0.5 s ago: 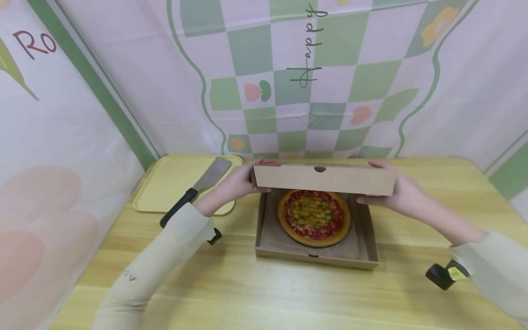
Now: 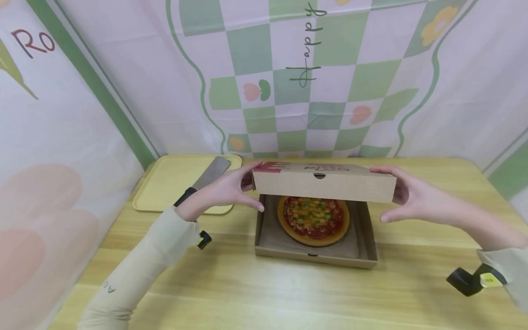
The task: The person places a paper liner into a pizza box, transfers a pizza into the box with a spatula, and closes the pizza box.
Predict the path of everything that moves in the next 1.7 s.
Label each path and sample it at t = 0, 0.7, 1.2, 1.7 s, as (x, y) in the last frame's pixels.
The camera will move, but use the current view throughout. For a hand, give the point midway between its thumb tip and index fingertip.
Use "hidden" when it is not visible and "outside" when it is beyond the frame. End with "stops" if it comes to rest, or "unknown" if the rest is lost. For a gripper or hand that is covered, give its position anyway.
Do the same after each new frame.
cardboard pizza box: (318, 192) (318, 199) (317, 204) (318, 206)
left hand: (274, 182) (276, 182) (277, 198) (279, 213)
right hand: (384, 192) (383, 189) (379, 206) (377, 218)

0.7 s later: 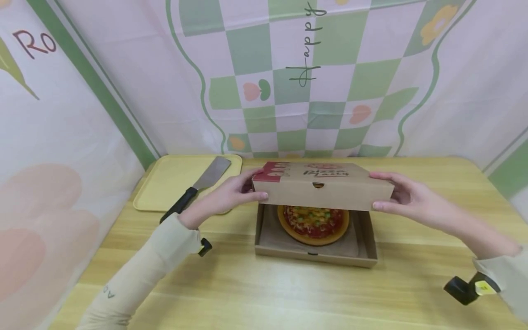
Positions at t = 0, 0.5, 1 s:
left hand: (276, 181) (277, 197) (279, 213)
right hand: (383, 189) (379, 205) (377, 217)

